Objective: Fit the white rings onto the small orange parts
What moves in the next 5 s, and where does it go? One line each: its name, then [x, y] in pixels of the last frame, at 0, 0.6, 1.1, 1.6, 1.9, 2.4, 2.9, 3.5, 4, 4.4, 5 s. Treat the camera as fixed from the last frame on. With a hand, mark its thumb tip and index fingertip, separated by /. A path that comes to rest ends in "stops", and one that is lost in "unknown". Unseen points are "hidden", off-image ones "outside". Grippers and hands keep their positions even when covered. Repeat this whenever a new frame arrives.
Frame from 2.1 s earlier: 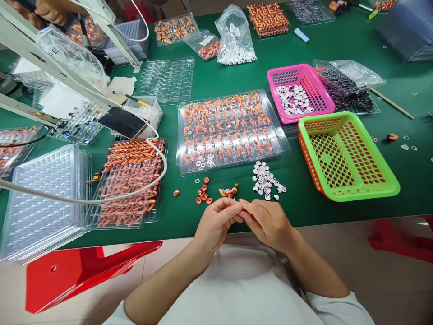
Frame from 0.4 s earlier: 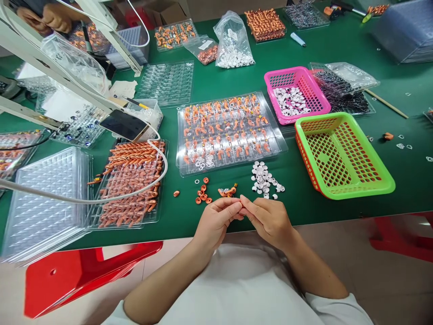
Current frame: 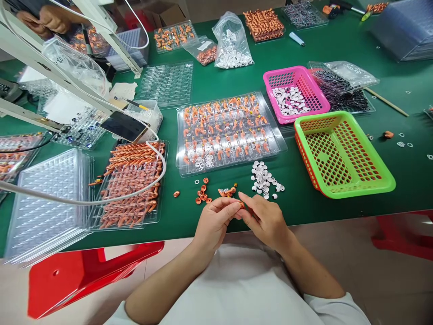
small orange plastic part: [242, 205] [242, 206] [251, 199] [253, 194] [252, 194] [251, 195] [251, 196] [249, 197] stops
left hand: [240, 203]/[239, 204] [240, 204]/[240, 207] [239, 203]/[241, 199] [250, 198]/[251, 192] [249, 196]/[251, 194] [250, 197]/[249, 199] [249, 199]/[249, 201] [249, 200]/[250, 200] [250, 201]/[250, 196] stops
right hand: [243, 211]/[238, 196] [244, 212]/[237, 198] [256, 198]/[245, 197] [258, 190]/[252, 198] [257, 190]/[254, 200] [256, 194]/[253, 202] [255, 194]/[252, 204] [254, 193]/[252, 205] [253, 191]/[248, 204] [253, 194]/[251, 209] [253, 193]/[252, 207]

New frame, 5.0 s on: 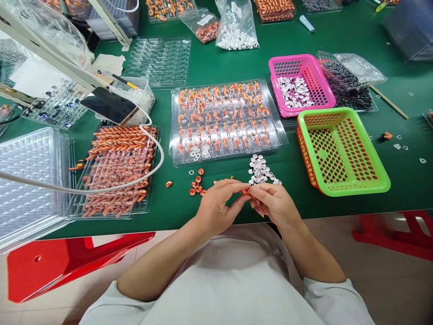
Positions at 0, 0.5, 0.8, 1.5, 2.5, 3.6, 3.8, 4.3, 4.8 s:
small orange plastic part: [246, 191] [247, 190] [248, 191] [245, 195] [246, 209] [241, 210] [239, 210] [242, 203] [238, 204]
left hand: [247, 195]/[251, 189] [246, 194]/[249, 186] [247, 196]/[250, 187] [250, 200]/[247, 199] [244, 207]/[248, 213] [240, 211]/[242, 221] [238, 211]/[240, 220] [242, 207]/[241, 209] [235, 207]/[238, 211]
right hand: [251, 188]/[249, 201] [252, 186]/[251, 199] [253, 187]/[252, 200] [252, 191]/[251, 203] [251, 208]/[249, 211] [248, 209]/[249, 215] [244, 207]/[247, 215] [246, 197]/[249, 212] [242, 201]/[245, 213]

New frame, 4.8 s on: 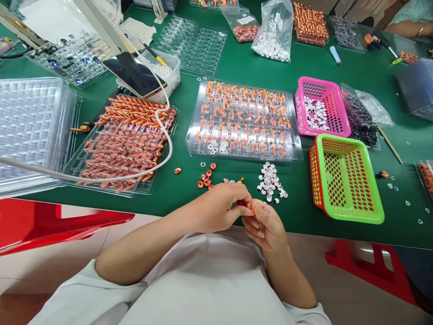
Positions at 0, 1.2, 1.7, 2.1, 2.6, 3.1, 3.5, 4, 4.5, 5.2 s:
small orange plastic part: [250, 207] [262, 221] [262, 219] [265, 217] [259, 214] [255, 208] [254, 208] [251, 206] [256, 208] [252, 210]
left hand: [248, 209]/[251, 213] [245, 219]/[270, 220] [249, 217]/[270, 218] [254, 219]/[268, 218] [261, 217]/[258, 214] [258, 208]/[250, 208] [253, 204]/[247, 210] [248, 201]/[245, 206] [257, 217]/[255, 198] [253, 216]/[253, 198]
right hand: [256, 205]/[254, 217] [257, 227]/[257, 214] [259, 224]/[256, 211] [261, 222]/[260, 211] [256, 217]/[255, 213] [255, 213]/[255, 213] [249, 212]/[253, 208] [250, 211]/[248, 200] [257, 215]/[254, 203] [254, 216]/[255, 201]

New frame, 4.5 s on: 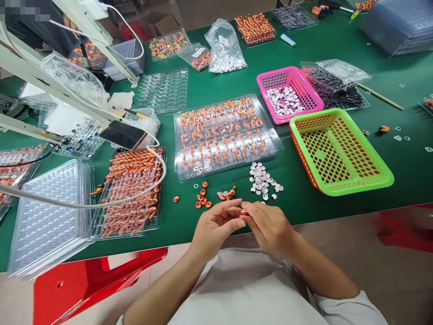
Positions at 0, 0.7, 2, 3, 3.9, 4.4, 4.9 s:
left hand: [245, 221]/[241, 202] [242, 221]/[240, 203] [240, 202]/[238, 203] [242, 204]/[238, 210] [250, 223]/[245, 207] [249, 223]/[244, 208] [243, 212]/[240, 204]
right hand: [247, 218]/[240, 208] [244, 220]/[235, 206] [243, 209]/[236, 197] [243, 215]/[238, 204] [249, 223]/[239, 210] [247, 222]/[237, 211] [241, 216]/[237, 209]

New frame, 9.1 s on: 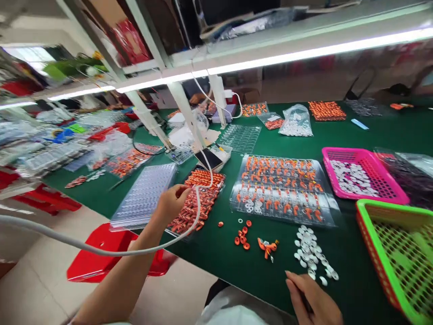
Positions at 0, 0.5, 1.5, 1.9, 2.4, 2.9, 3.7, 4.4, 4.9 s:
small orange plastic part: hidden hidden [296, 262] [294, 271] [299, 275] [301, 274] [291, 271] hidden hidden
small component with yellow tab: hidden hidden hidden [277, 259] [290, 270] [297, 268] [290, 265] [295, 292] outside
left hand: [190, 191]/[191, 192] [279, 281]/[283, 284] [270, 249]/[278, 247] [280, 265]/[285, 259] [291, 273]/[297, 278] [293, 271]/[297, 270] [283, 266]/[289, 271] [255, 222]/[259, 224] [263, 208]/[266, 206]

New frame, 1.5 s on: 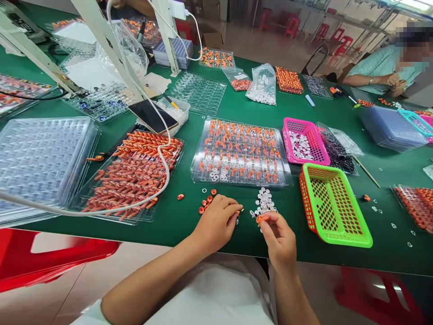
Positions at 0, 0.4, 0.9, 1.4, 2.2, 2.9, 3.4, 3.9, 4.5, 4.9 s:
small orange plastic part: [260, 219] [258, 227] [263, 231] [264, 229] [257, 228] hidden hidden hidden hidden hidden
small component with yellow tab: hidden [245, 222] [256, 228] [261, 225] [256, 224] [260, 244] [288, 268] [283, 265] [280, 261] [277, 260]
left hand: [237, 214]/[244, 210] [247, 227]/[252, 221] [257, 231]/[262, 233] [258, 229]/[262, 226] [250, 226]/[256, 229] [225, 191]/[228, 193] [232, 177]/[235, 174] [259, 215]/[260, 215] [267, 212]/[264, 214] [263, 210]/[263, 214]
right hand: [263, 222]/[260, 220] [261, 231]/[258, 230] [258, 235]/[257, 230] [263, 227]/[262, 231] [257, 224]/[256, 230] [259, 239]/[262, 245] [289, 259]/[288, 264] [288, 261]/[289, 265] [284, 257]/[285, 261] [281, 256]/[284, 261]

